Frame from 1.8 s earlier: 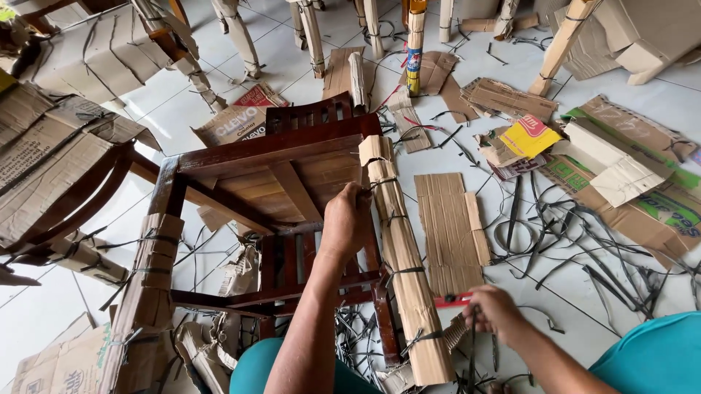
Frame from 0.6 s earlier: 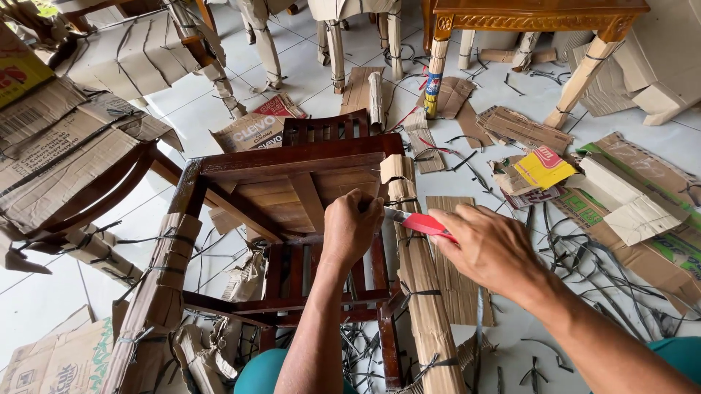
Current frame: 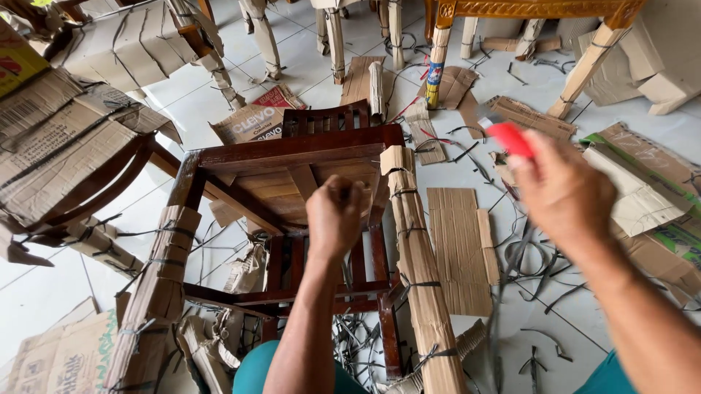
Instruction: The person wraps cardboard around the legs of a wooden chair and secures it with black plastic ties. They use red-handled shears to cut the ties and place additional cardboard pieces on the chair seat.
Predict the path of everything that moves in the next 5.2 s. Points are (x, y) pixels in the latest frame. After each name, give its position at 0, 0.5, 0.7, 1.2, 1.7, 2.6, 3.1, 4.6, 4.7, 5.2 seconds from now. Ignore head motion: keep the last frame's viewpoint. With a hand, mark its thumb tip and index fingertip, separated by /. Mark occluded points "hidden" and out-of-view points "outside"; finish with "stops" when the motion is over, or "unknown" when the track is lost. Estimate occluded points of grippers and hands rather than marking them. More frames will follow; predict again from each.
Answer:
dark wooden chair: (296, 224) (296, 224) (296, 224) (296, 224) (310, 234) (306, 228) (305, 250) (304, 268) (302, 267) (307, 257)
red-handled cutter: (506, 135) (474, 305) (471, 341) (476, 345) (479, 386) hidden hidden hidden hidden hidden
left hand: (358, 188)/(360, 200) (391, 238)/(377, 218) (405, 254)/(393, 226) (237, 238)/(214, 220) (175, 332)/(146, 331) (169, 343)/(145, 343) (176, 352)/(147, 339) outside outside outside
right hand: (517, 163)/(524, 142) (478, 310)/(487, 320) (477, 343)/(487, 351) (488, 345)/(483, 339) (459, 298)/(460, 302) (395, 201)/(393, 210) (389, 204)/(397, 215) (411, 292)/(411, 285) (413, 307)/(413, 293) (403, 249)/(402, 254)

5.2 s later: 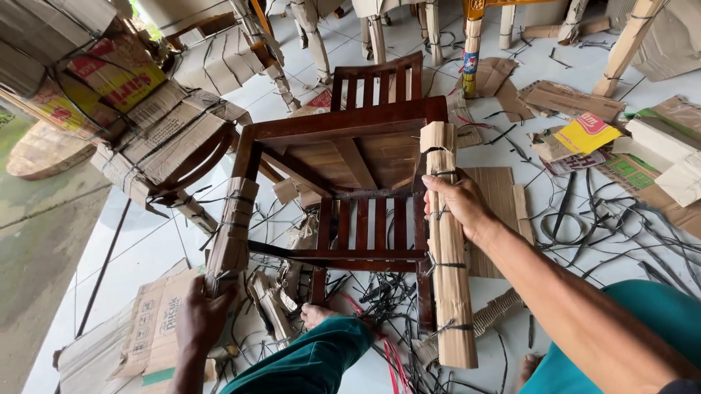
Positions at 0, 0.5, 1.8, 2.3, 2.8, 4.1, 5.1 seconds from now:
dark wooden chair: (350, 197) (357, 195) (365, 198) (359, 197) (330, 181) (330, 184) (322, 179)
left hand: (236, 290)/(220, 293) (252, 261)/(234, 259) (254, 250)/(230, 256) (248, 248)/(221, 255) (234, 252)/(208, 266) (305, 328)/(299, 340) (345, 285)/(348, 291)
right hand: (424, 183)/(425, 190) (429, 163)/(440, 170) (451, 296)/(442, 294) (417, 314)/(432, 312) (449, 262)/(457, 271) (431, 228)/(447, 224) (394, 253)/(405, 253)

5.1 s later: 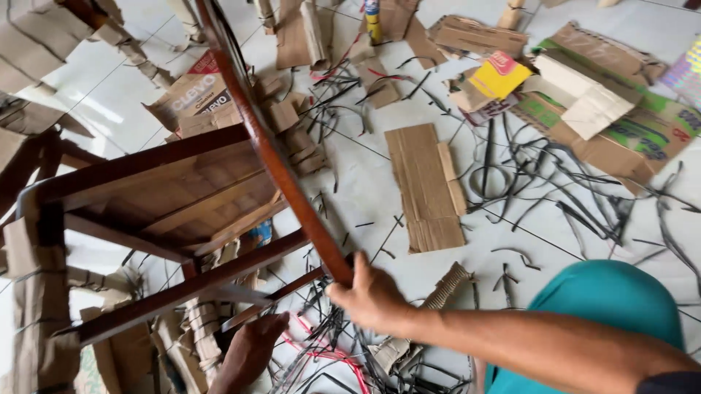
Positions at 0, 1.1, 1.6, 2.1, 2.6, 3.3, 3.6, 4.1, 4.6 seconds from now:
dark wooden chair: (203, 224) (182, 237) (177, 245) (173, 254) stops
flat brown cardboard sheet: (425, 187) (420, 191) (368, 168) (284, 270) (250, 305) (306, 236) (330, 217) (326, 258) (309, 248)
left hand: (281, 323)/(287, 325) (331, 316)/(324, 306) (303, 299)/(304, 323) (219, 298)/(283, 261) (192, 334)/(218, 271) (358, 326)/(348, 259) (300, 302)/(268, 267) (277, 308)/(272, 272) (288, 305)/(258, 276)
right hand: (332, 288)/(345, 278) (435, 243)/(438, 250) (410, 147)/(401, 107) (409, 260)/(388, 269) (386, 345)/(366, 331) (342, 273)/(345, 274) (383, 212)/(382, 207) (355, 232)/(351, 230) (344, 234)/(345, 224)

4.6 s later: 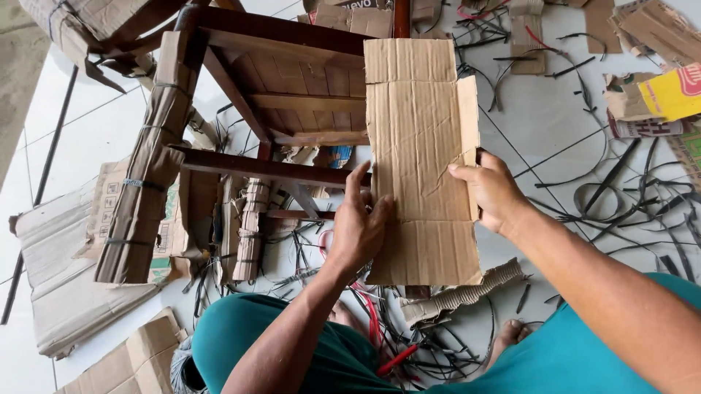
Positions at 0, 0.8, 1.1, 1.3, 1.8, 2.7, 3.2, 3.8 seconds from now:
flat brown cardboard sheet: (422, 162) (422, 181) (421, 183) (416, 184) (411, 178) (419, 179) (505, 121) (496, 228)
left hand: (387, 200)/(367, 165) (438, 191)/(386, 147) (433, 175)/(380, 142) (432, 178)/(379, 139) (435, 181)/(390, 143) (414, 195)/(392, 156) (334, 172)/(320, 149) (276, 250)/(262, 252)
right hand: (450, 168)/(453, 160) (446, 183)/(446, 178) (445, 184)/(445, 177) (431, 185)/(433, 174) (435, 186)/(430, 186) (443, 176)/(438, 172) (531, 148)/(535, 143) (515, 196)/(521, 192)

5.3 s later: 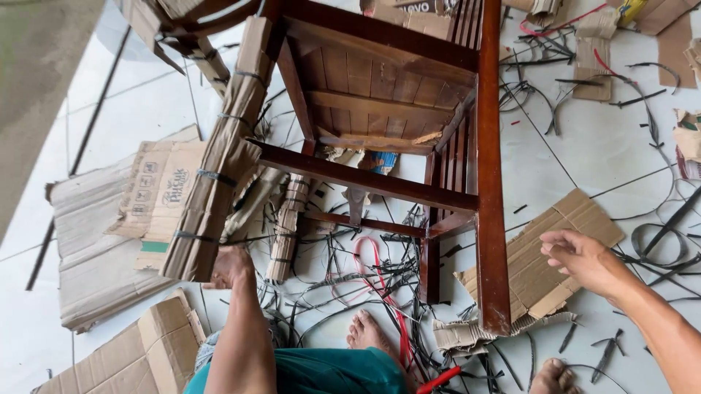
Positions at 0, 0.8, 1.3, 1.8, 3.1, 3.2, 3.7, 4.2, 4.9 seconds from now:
dark wooden chair: (372, 126) (372, 126) (372, 126) (372, 126) (399, 128) (411, 137) (441, 155) (450, 148) (450, 148)
creased grey-brown cardboard piece: (250, 208) (138, 381) outside (429, 224) (441, 202) (441, 202) (441, 202) (441, 202) (463, 209)
left hand: (225, 284)/(220, 257) outside outside (317, 217)/(315, 227) (247, 229)/(247, 256) (268, 241)/(261, 272) (339, 306)/(304, 287) (434, 281)/(399, 201) (409, 209)/(421, 181)
right hand: (546, 249)/(540, 243) (571, 255)/(544, 234) outside (406, 154)/(413, 136) (515, 252)/(514, 250) (541, 249)/(537, 248) (597, 260)/(593, 259) (601, 244)/(633, 188) (504, 221)/(500, 196)

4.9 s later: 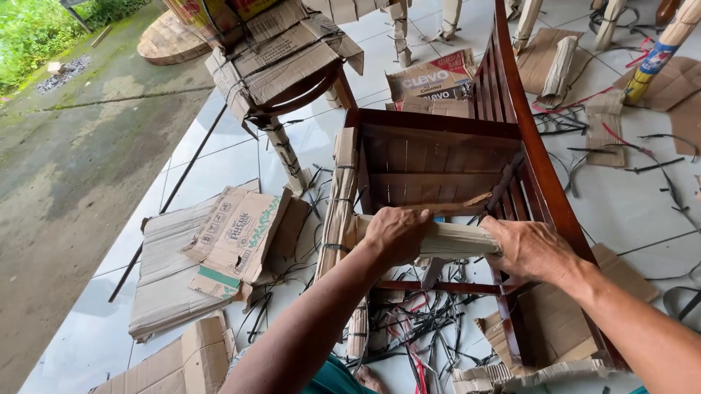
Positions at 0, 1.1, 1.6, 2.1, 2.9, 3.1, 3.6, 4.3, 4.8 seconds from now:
creased grey-brown cardboard piece: (449, 240) (456, 240) (456, 240) (456, 240) (464, 242) (457, 239) (457, 235) (452, 239) (451, 232)
right hand: (492, 257)/(489, 235) (667, 216)/outside outside (679, 256)/(679, 236) (521, 249)/(524, 209) (485, 262)/(488, 215) (471, 254)/(467, 219) (453, 264)/(453, 215) (455, 248)/(451, 211)

